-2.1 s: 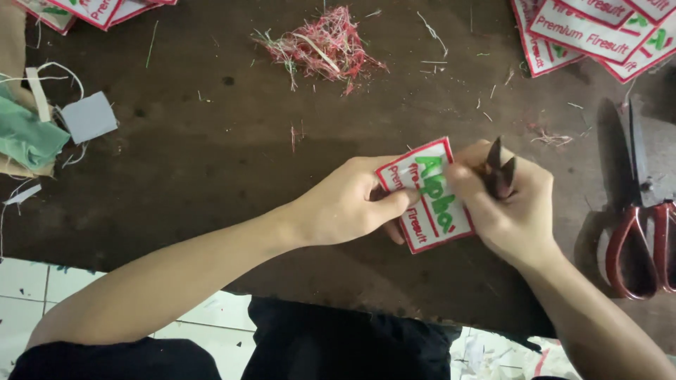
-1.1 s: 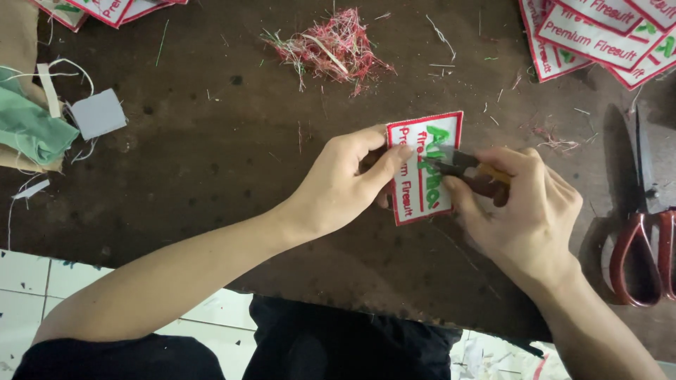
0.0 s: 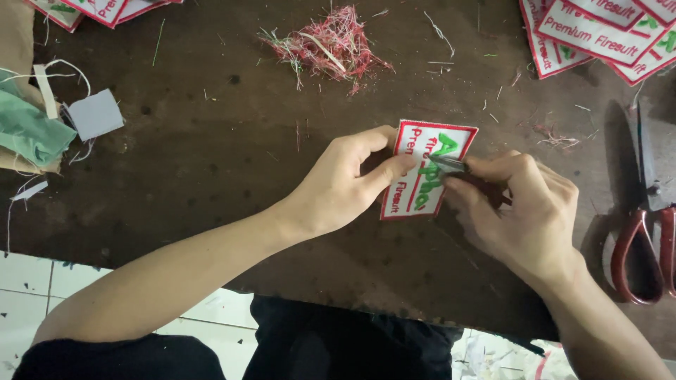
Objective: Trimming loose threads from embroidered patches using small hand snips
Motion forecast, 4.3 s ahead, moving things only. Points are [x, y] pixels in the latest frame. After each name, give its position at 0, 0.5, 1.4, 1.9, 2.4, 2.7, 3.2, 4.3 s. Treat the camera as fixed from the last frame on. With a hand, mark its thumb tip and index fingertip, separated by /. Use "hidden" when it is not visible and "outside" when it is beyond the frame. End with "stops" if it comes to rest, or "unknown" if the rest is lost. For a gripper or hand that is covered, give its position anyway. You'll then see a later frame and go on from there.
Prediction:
red-bordered Alpha embroidered patch: [426, 170] [424, 169] [426, 165] [423, 179] [415, 180] [413, 193] [412, 214] [401, 202]
small thread snips: [467, 174] [466, 176] [445, 190] [478, 167] [483, 165] [482, 165] [481, 169] [460, 183]
left hand: [415, 156]/[430, 151] [412, 155]/[424, 152] [407, 145]/[419, 158] [408, 155]/[425, 164] [407, 154]/[425, 163] [409, 165]/[427, 176] [415, 182]/[439, 180] [419, 165]/[425, 175]
right hand: [451, 180]/[477, 166] [448, 181]/[479, 170] [432, 195]/[462, 186] [458, 176]/[498, 157] [463, 175]/[503, 156] [462, 173]/[497, 155] [471, 175]/[488, 154] [440, 190]/[481, 175]

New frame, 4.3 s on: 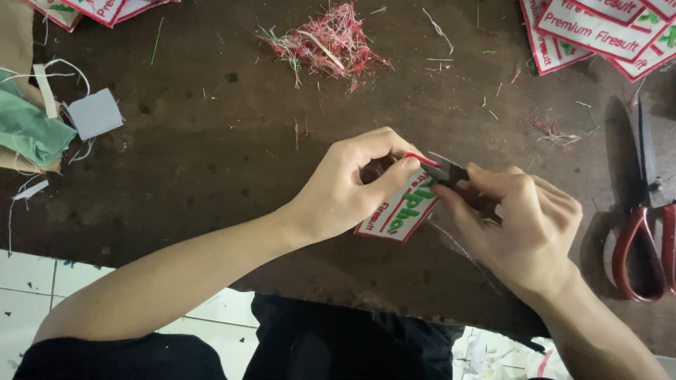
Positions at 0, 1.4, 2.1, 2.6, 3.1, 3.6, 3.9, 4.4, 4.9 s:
red-bordered Alpha embroidered patch: [400, 199] outside stops
red-bordered Alpha embroidered patch: hidden outside outside outside [458, 143] [474, 103] [465, 103] [418, 165] [401, 177]
small thread snips: [458, 179] outside outside outside [523, 148] [548, 121] [546, 126] [501, 157] [482, 166]
left hand: [417, 162]/[424, 172] [402, 173]/[403, 184] [401, 189]/[393, 198] [404, 190]/[398, 193] [376, 151]/[410, 104] [369, 99]/[404, 103] [379, 110]/[387, 42] [411, 162]/[416, 164] [419, 175]/[422, 163]
right hand: [439, 187]/[479, 171] [519, 5]/outside outside outside [458, 171]/[480, 101] [489, 121]/[505, 136] [489, 127]/[503, 128] [444, 168]/[447, 160] [433, 174]/[438, 168]

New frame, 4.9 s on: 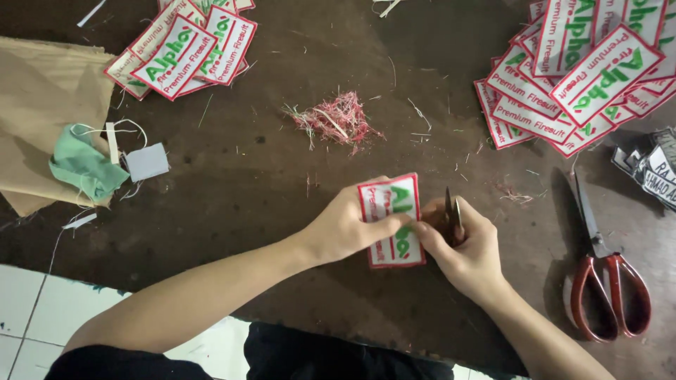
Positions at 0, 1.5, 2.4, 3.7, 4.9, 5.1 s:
red-bordered Alpha embroidered patch: [392, 222] [421, 198] [437, 198] [432, 195] [431, 194] [429, 200]
small thread snips: [454, 217] [471, 197] [438, 213] [438, 214] [437, 213] [433, 211]
left hand: [405, 222]/[408, 213] [393, 192]/[401, 185] [400, 203]/[412, 192] [402, 210]/[415, 197] [400, 203]/[413, 190] [402, 208]/[418, 197]
right hand: [417, 222]/[421, 218] [450, 204]/[460, 190] [421, 216]/[451, 200] [427, 218]/[447, 207] [428, 215]/[445, 210] [423, 217]/[444, 209]

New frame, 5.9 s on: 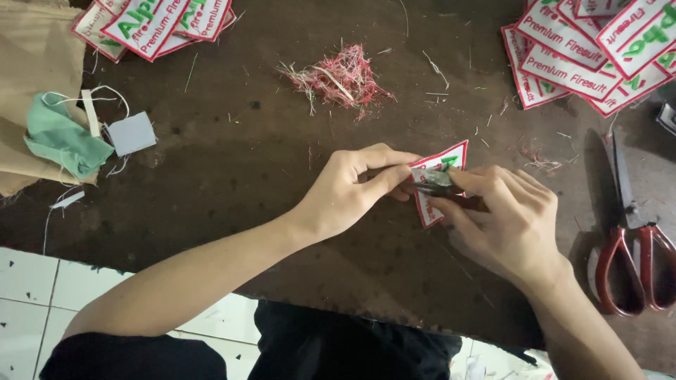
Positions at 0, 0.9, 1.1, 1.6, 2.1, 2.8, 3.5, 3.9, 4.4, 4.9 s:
red-bordered Alpha embroidered patch: [438, 183] [434, 195] [436, 195] [433, 189] [437, 191] [425, 151] [432, 161] [428, 166] [428, 175] [430, 177]
small thread snips: [449, 188] [458, 181] [454, 182] [454, 180] [459, 185] [487, 166] [408, 253] [530, 194] [466, 176] [466, 179]
left hand: [409, 171]/[427, 162] [413, 176]/[425, 165] [415, 180]/[427, 172] [412, 175]/[425, 164] [412, 173]/[422, 168] [389, 159]/[381, 153] [398, 159]/[425, 151] [400, 159]/[427, 150] [398, 162]/[424, 156] [401, 164]/[423, 158]
right hand: [432, 197]/[459, 182] [442, 184]/[468, 175] [443, 190]/[465, 172] [441, 188]/[467, 166] [442, 185]/[464, 181] [463, 175]/[496, 146] [411, 225]/[389, 199] [517, 174]/[514, 152] [448, 177]/[478, 173] [444, 182]/[477, 181]

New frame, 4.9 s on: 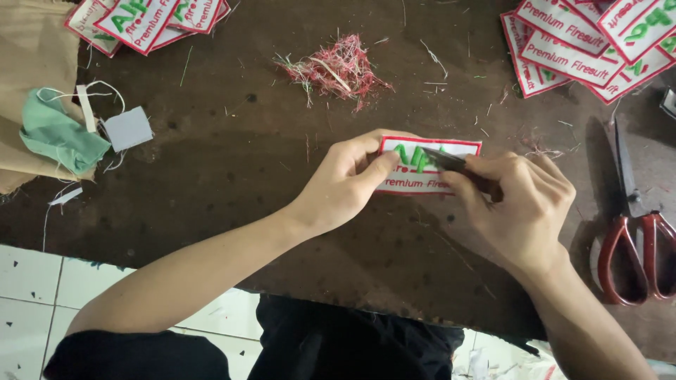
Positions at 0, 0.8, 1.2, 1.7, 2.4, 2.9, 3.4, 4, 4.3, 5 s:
red-bordered Alpha embroidered patch: [428, 167] [420, 164] [415, 172] [417, 149] [423, 153] [421, 158] [426, 150] [423, 151] [428, 151] [438, 154]
small thread snips: [465, 169] [455, 169] [454, 171] [451, 165] [447, 168] [450, 173] [454, 173] [450, 175] [515, 155] [506, 166]
left hand: [398, 155]/[420, 148] [397, 152]/[414, 146] [401, 154]/[417, 157] [393, 142]/[408, 141] [402, 153]/[421, 148] [401, 154]/[420, 159] [399, 154]/[421, 147] [398, 150]/[420, 149] [401, 152]/[425, 148] [380, 131]/[414, 151]
right hand: [442, 172]/[476, 170] [434, 181]/[467, 167] [436, 179]/[467, 171] [432, 176]/[469, 162] [415, 178]/[458, 155] [428, 179]/[462, 160] [437, 178]/[462, 167] [433, 179]/[455, 173] [467, 163]/[503, 148] [470, 162]/[501, 193]

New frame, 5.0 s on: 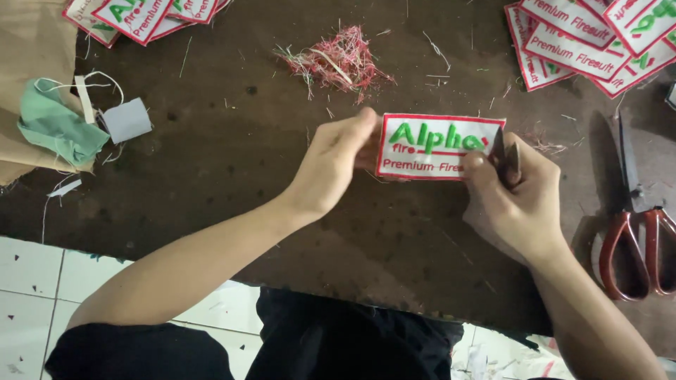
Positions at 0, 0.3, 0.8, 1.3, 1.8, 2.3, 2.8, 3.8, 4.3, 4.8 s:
red-bordered Alpha embroidered patch: [438, 148] [418, 141] [411, 122] [411, 118] [417, 127] [418, 125] [414, 120] [415, 126] stops
small thread snips: [507, 160] [493, 156] [452, 169] [453, 167] [451, 172] [448, 173] [443, 172] [451, 172] stops
left hand: [380, 124]/[415, 145] [404, 149]/[423, 159] [401, 144]/[419, 138] [400, 144]/[418, 134] [405, 150]/[424, 145] [405, 149]/[421, 138] [397, 142]/[417, 133] [395, 140]/[415, 135] [399, 144]/[419, 141] [399, 148]/[417, 140]
right hand: [470, 156]/[502, 187] [467, 159]/[481, 152] [435, 177]/[460, 163] [436, 177]/[464, 171] [441, 176]/[451, 168] [432, 173]/[456, 181] [430, 175]/[455, 179] [432, 178]/[452, 161] [427, 181]/[443, 160] [430, 178]/[448, 174]

